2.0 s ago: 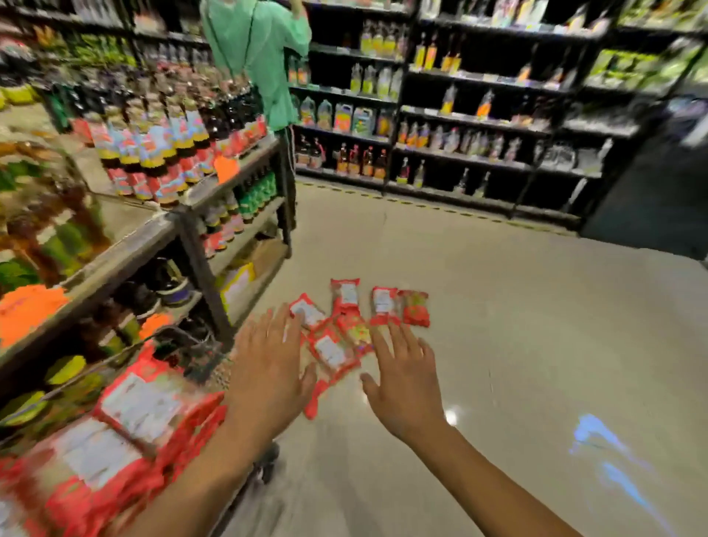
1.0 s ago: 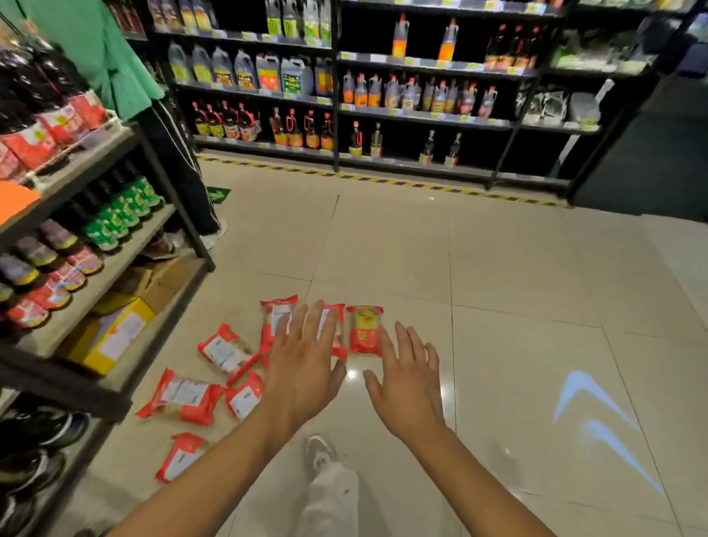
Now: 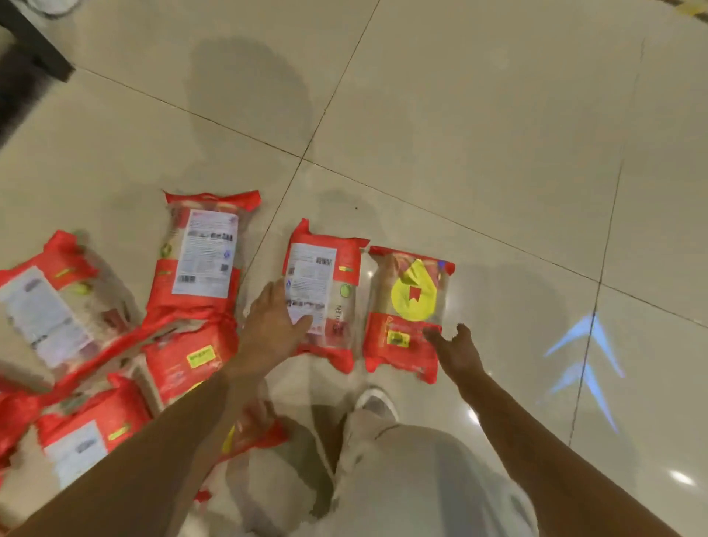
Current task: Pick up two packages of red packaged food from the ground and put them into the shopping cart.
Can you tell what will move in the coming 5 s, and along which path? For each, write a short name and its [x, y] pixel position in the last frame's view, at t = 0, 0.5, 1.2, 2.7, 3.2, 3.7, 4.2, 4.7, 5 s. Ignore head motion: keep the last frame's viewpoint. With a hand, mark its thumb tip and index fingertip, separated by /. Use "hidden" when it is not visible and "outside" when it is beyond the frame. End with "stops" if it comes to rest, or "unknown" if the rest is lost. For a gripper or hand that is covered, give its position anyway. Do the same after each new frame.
left hand: [310, 314]/[278, 283] [318, 309]/[296, 307] unknown
right hand: [423, 330]/[456, 330] [405, 326]/[420, 322] unknown

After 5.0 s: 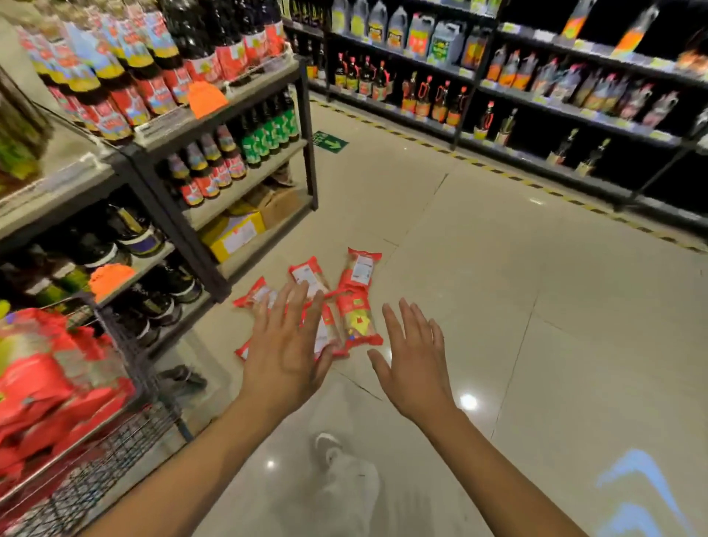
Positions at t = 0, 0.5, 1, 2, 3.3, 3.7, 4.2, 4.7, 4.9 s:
red noodle package with white label: [327, 332] [327, 332] [327, 332] [247, 266] outside outside outside outside outside
red noodle package with yellow emblem: [356, 318] [356, 318] [356, 318] [305, 236] outside outside outside outside outside
left hand: [334, 345]/[317, 298] [321, 278]/[307, 259] [323, 317]/[307, 305] [252, 270]/[228, 272] outside outside outside outside outside
right hand: [373, 346]/[387, 308] [360, 279]/[367, 263] [361, 306]/[366, 296] [308, 243]/[315, 229] outside outside outside outside outside/[16, 379]

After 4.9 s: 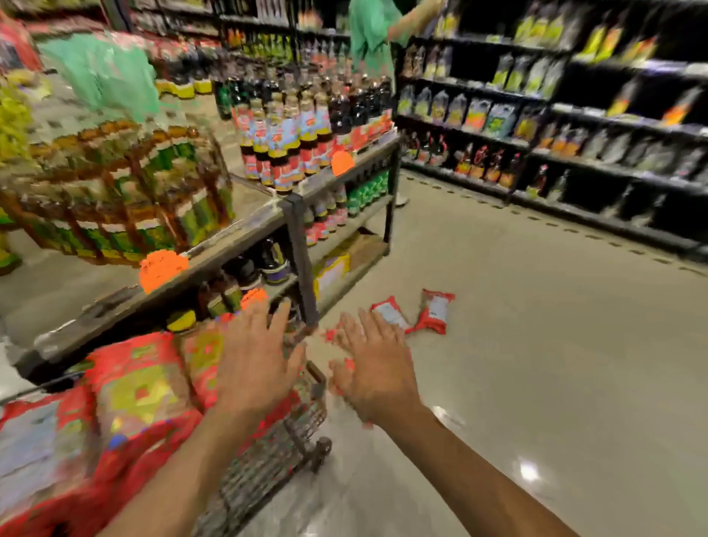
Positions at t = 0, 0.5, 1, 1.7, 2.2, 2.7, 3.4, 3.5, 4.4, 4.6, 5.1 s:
red noodle package with white label: [389, 314] [389, 314] [389, 314] [389, 314] [395, 322] [391, 280] [385, 331] [388, 398] [64, 525] [21, 474] [38, 439]
red noodle package with white label: [435, 311] [435, 311] [435, 311] [435, 311] [437, 309] [427, 271] [398, 273] [402, 304] [222, 373] [217, 354] [218, 346]
left hand: [302, 346]/[282, 308] [506, 320]/[495, 279] [456, 262]/[443, 236] [415, 272]/[404, 264] [398, 320]/[388, 328] [395, 280]/[382, 281] [415, 323]/[377, 344] [416, 395]/[384, 419] [66, 524]/outside [2, 474]/outside [7, 439]/outside
right hand: [333, 361]/[345, 328] [535, 322]/[546, 301] [496, 248]/[505, 234] [443, 281]/[447, 273] [439, 315]/[440, 314] [432, 272]/[434, 264] [425, 280]/[404, 253] [438, 313]/[407, 286] [220, 383]/[230, 350] [207, 363]/[225, 339] [215, 352]/[215, 339]

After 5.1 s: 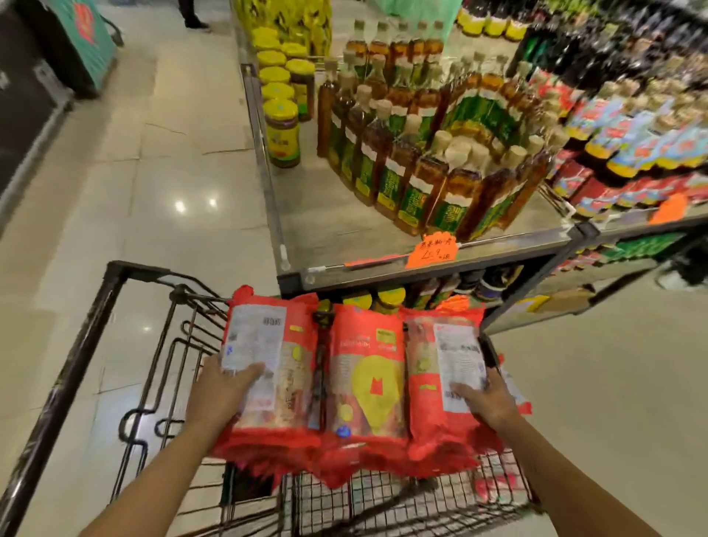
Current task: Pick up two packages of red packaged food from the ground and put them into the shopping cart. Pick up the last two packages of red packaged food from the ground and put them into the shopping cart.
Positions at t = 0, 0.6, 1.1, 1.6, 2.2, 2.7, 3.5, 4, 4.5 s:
red noodle package with white label: [269, 371] [252, 356] stops
red noodle package with white label: [498, 483] [498, 483] [498, 483] [498, 483] [498, 483] [478, 452] [575, 416] outside outside
red noodle package with white label: [511, 390] [511, 390] [511, 390] [511, 390] [511, 390] [505, 389] [623, 363] outside outside
left hand: [261, 372]/[251, 369] [475, 420]/[431, 357] outside outside [560, 416]/[538, 390] [492, 441]/[474, 439] [625, 411]/[584, 419] outside unknown
right hand: [455, 394]/[463, 381] [616, 486]/[623, 437] outside outside [577, 391]/[568, 373] [507, 394]/[511, 386] [634, 378]/[631, 351] outside outside

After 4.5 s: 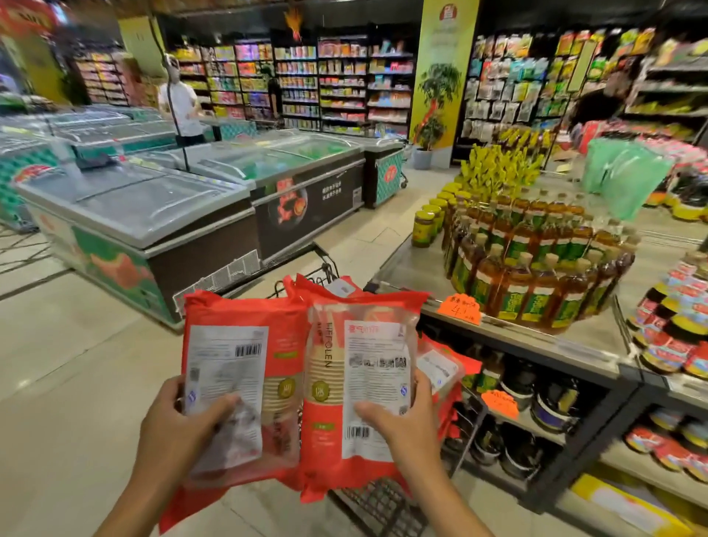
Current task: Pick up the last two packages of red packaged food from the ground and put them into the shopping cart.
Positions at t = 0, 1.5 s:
red noodle package with white label: [241, 393] [368, 347]
red noodle package with white label: [360, 387] [411, 372]
left hand: [242, 399]/[215, 387] [363, 319]/[356, 314]
right hand: [357, 408]/[393, 369] [404, 350]/[424, 365]

